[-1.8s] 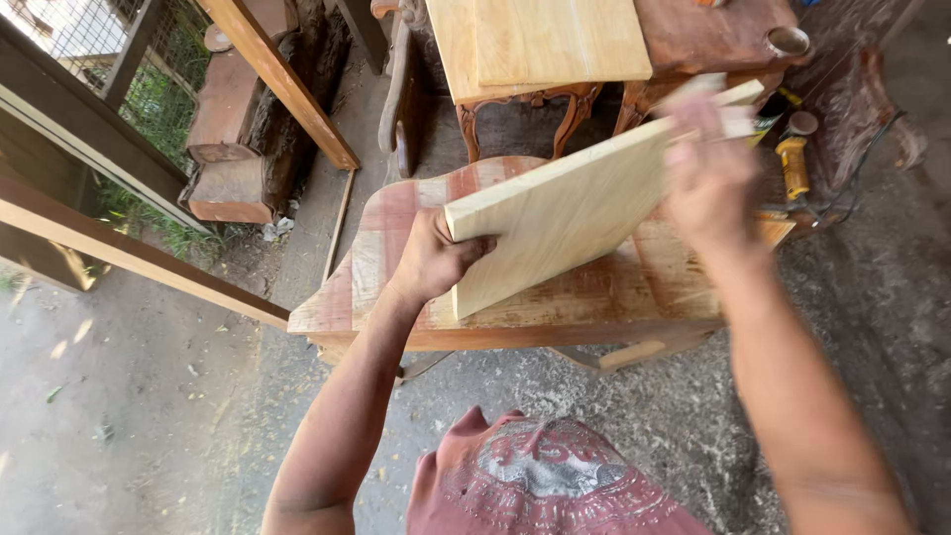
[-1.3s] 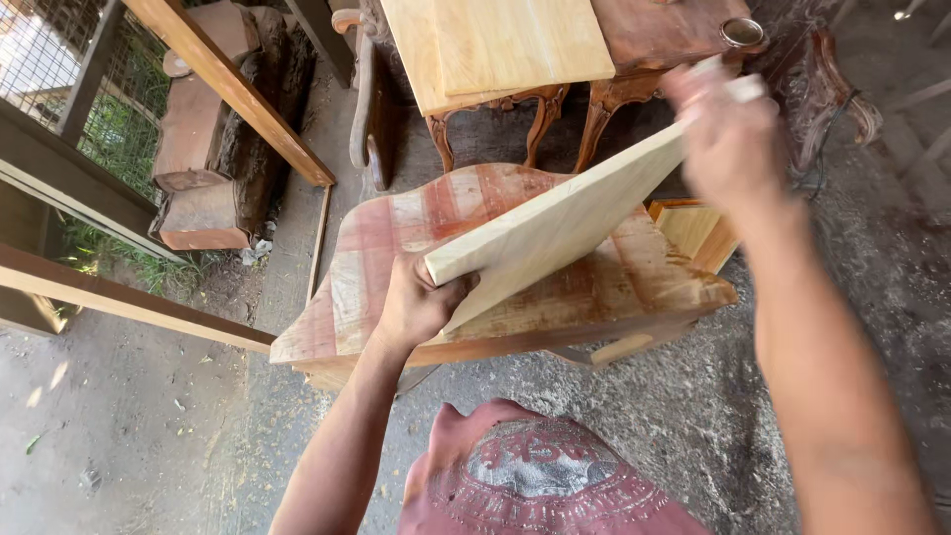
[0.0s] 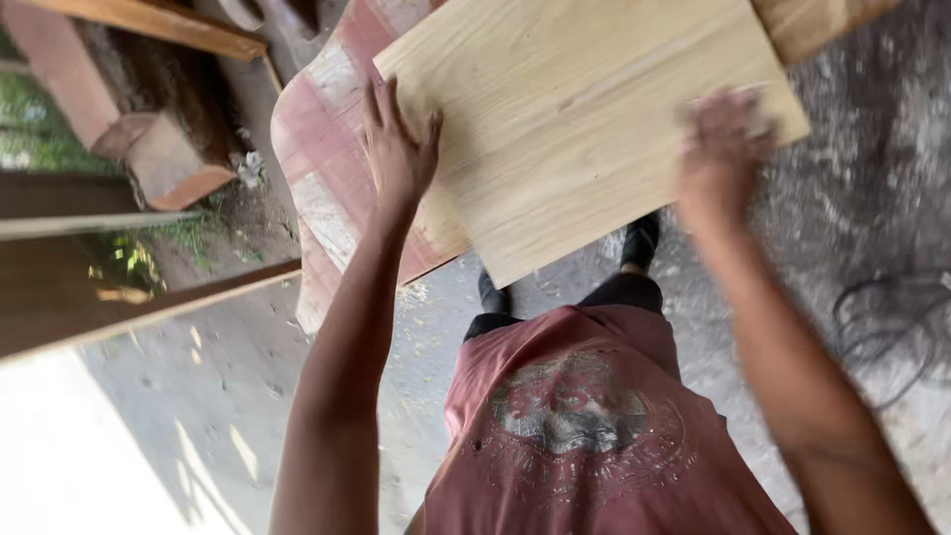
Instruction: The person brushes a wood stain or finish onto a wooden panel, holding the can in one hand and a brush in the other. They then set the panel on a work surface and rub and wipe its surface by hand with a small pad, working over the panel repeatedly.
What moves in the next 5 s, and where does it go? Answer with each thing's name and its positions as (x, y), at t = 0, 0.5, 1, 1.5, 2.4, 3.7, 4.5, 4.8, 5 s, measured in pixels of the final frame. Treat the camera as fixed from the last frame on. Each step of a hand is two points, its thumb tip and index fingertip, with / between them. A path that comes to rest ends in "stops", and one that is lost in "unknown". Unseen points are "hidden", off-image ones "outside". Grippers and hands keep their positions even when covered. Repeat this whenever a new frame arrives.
light wooden panel: (580, 111) (568, 129) (579, 121) (586, 110) (585, 115) (586, 100) (580, 98) (586, 99) (592, 93)
folded sandpaper piece: (740, 113) (687, 171) (600, 186) (502, 180) (601, 163) (712, 40) (644, 68) (713, 28) (559, 121)
left hand: (436, 114)/(390, 76) (443, 100)/(423, 59) (453, 97)/(431, 54) (456, 99)/(436, 56) (458, 101)/(436, 58) (454, 98)/(438, 57) (462, 96)/(437, 52) (466, 108)/(436, 59) (465, 108)/(433, 55)
right hand: (681, 146)/(679, 104) (650, 192)/(659, 154) (577, 196)/(580, 159) (522, 186)/(516, 159) (589, 187)/(578, 167) (635, 84)/(649, 61) (602, 93)/(623, 54) (661, 44)/(673, 10) (549, 148)/(567, 107)

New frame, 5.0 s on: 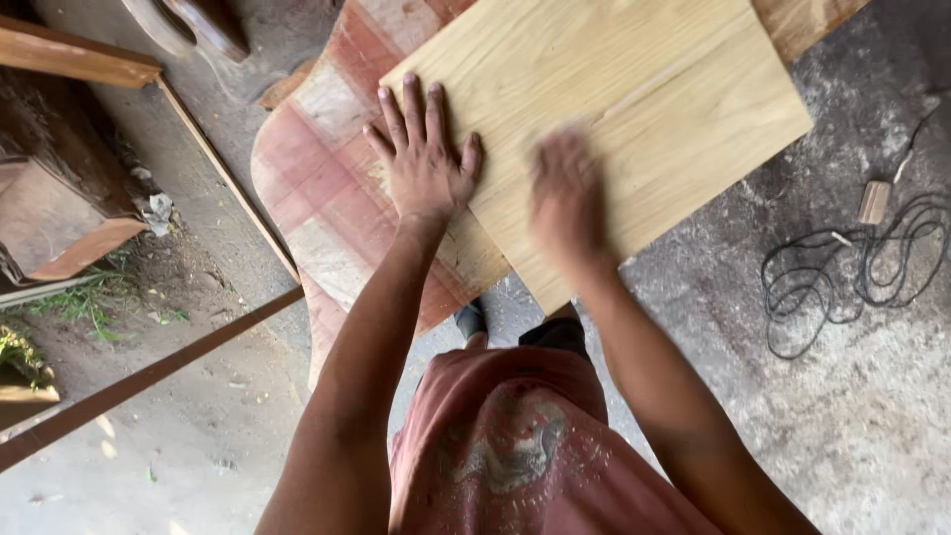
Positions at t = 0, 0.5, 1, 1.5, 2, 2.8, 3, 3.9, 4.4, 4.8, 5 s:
light wooden panel: (602, 111) (592, 114) (600, 119) (594, 114) (592, 115) (595, 120) (593, 121) (590, 124) (588, 124) (588, 119) (588, 132)
folded sandpaper piece: (565, 140) (630, 113) (762, 43) (650, 135) (553, 190) (552, 192) (756, 79) (717, 137) (644, 193) (629, 234) (607, 248)
right hand: (557, 166)/(571, 125) (622, 120)/(635, 85) (696, 77)/(701, 58) (629, 133)/(657, 105) (570, 190)/(555, 166) (578, 184)/(583, 149) (691, 107)/(694, 76) (688, 143)/(714, 103) (630, 198)/(640, 155) (618, 236)/(629, 200) (584, 274)/(560, 255)

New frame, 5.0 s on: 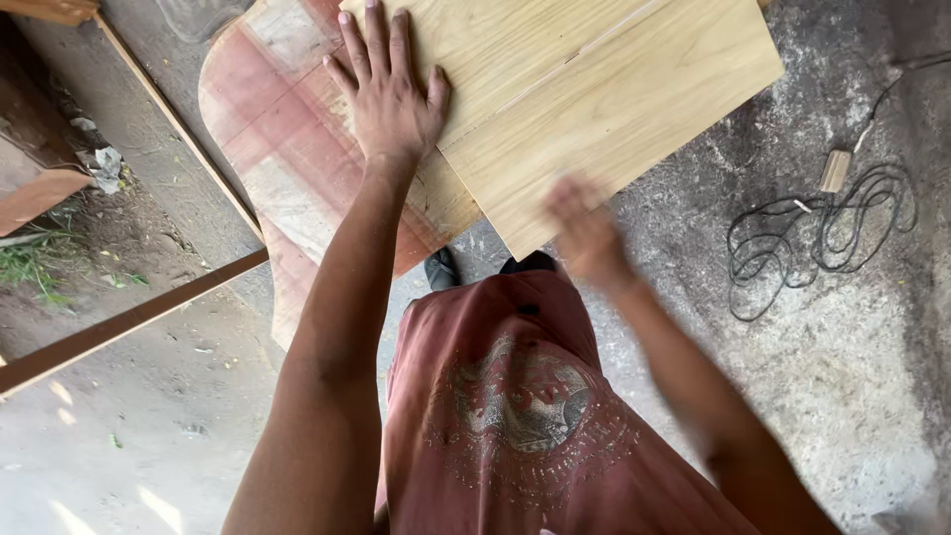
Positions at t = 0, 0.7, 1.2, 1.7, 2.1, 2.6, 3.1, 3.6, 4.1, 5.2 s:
light wooden panel: (562, 71) (569, 57) (577, 32) (573, 19) (555, 16) (554, 19) (529, 37) (515, 54) (567, 9) (565, 25)
folded sandpaper piece: (580, 196) (742, 67) (545, 170) (461, 178) (715, 15) (424, 36) outside (525, 144) (628, 28) (482, 46)
left hand: (437, 65)/(393, 8) (452, 196)/(420, 195) (443, 268)/(488, 224) (478, 226)/(480, 213) (489, 208)/(476, 206) (511, 207)/(487, 211) (489, 234)/(500, 235) (498, 240)/(501, 241) (574, 167)/(519, 163) (497, 65)/(517, 10)
right hand: (556, 224)/(532, 203) (724, 116)/(699, 104) (576, 205)/(544, 196) (467, 220)/(432, 206) (671, 63)/(642, 40) (426, 97)/(384, 79) (619, 14)/outside (545, 156)/(516, 162) (645, 2)/outside outside

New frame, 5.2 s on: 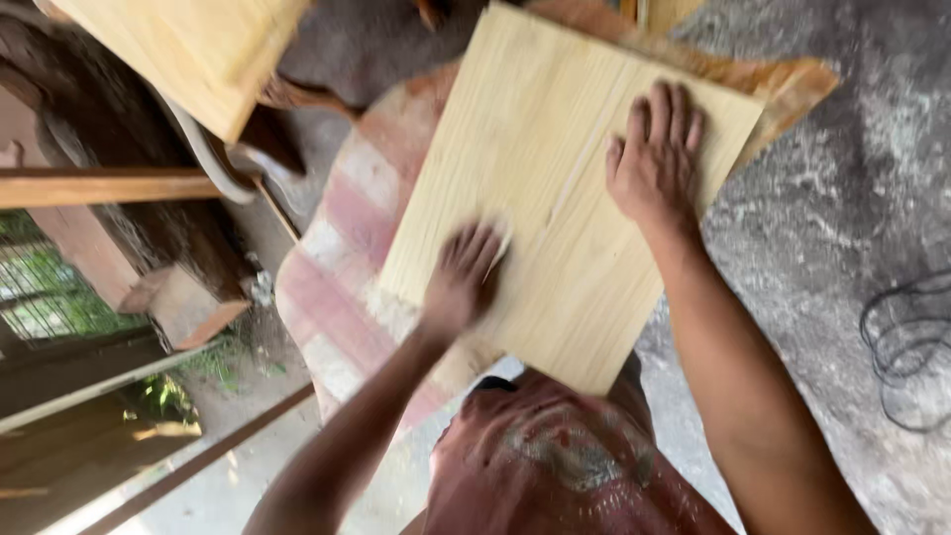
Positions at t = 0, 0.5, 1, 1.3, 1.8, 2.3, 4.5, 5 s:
light wooden panel: (572, 201) (569, 199) (579, 198) (609, 223) (605, 223) (601, 230) hidden hidden
folded sandpaper piece: (484, 244) (496, 153) (463, 131) (493, 294) (476, 233) (477, 160) (497, 281) (473, 229)
left hand: (501, 255)/(513, 212) (502, 184)/(506, 152) (479, 160)/(469, 125) (502, 328)/(495, 289) (491, 270)/(485, 220) (491, 197)/(481, 152) (508, 311)/(500, 275) (486, 279)/(476, 253)
right hand: (614, 140)/(645, 101) (616, 148)/(651, 107) (619, 143)/(657, 102) (591, 132)/(632, 82) (568, 146)/(592, 92) (570, 149)/(599, 94) unknown

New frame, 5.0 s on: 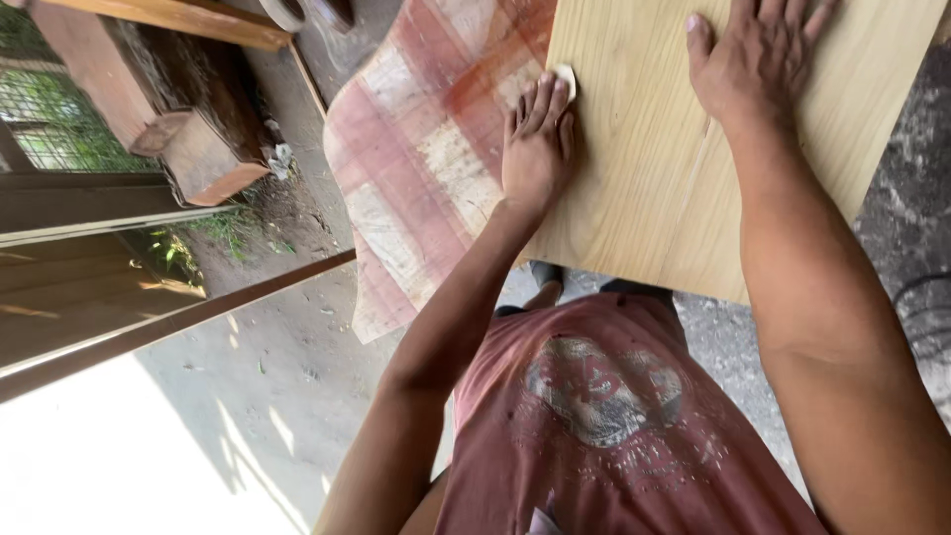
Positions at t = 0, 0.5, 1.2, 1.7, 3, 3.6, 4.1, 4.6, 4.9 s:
light wooden panel: hidden (707, 122) (715, 125) (719, 115) (712, 108) (717, 89) (717, 87) (716, 86) (703, 85)
folded sandpaper piece: (559, 86) (582, 155) (614, 134) (624, 60) (608, 229) (648, 197) (615, 196) (633, 80) (624, 88)
left hand: (559, 152)/(554, 118) (575, 206)/(579, 164) (614, 168)/(616, 126) (624, 98)/(627, 55) (586, 216)/(585, 224) (547, 115)/(483, 104) (541, 128)/(483, 119) stops

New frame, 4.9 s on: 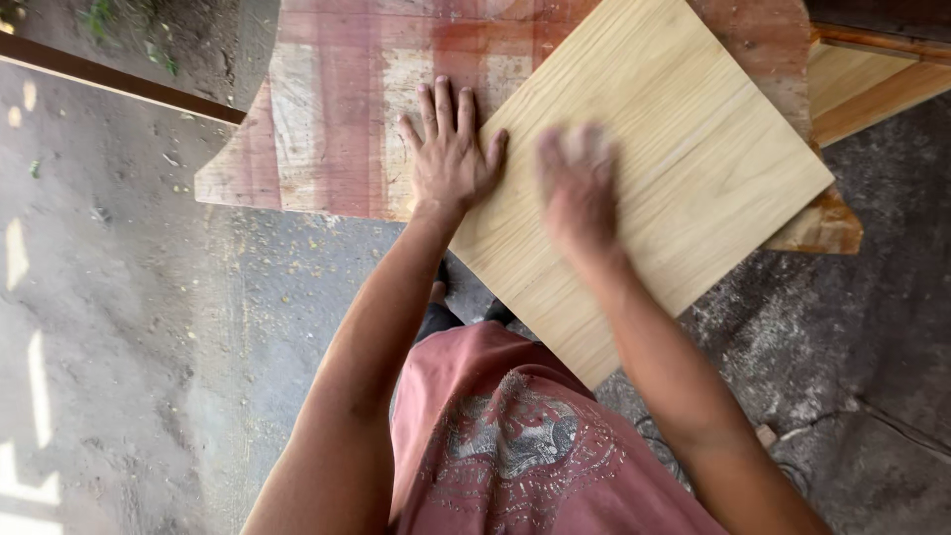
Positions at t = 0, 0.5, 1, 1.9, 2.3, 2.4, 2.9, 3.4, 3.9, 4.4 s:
folded sandpaper piece: (585, 146) (632, 88) (587, 129) (666, 23) (630, 28) (531, 114) (625, 117) (695, 69) (619, 134) (612, 139)
right hand: (561, 150)/(560, 108) (594, 107)/(589, 57) (570, 118)/(568, 83) (607, 52)/(619, 15) (582, 55)/(593, 13) (547, 98)/(544, 55) (610, 120)/(604, 93) (647, 99)/(669, 57) (625, 128)/(639, 94) (612, 126)/(618, 97)

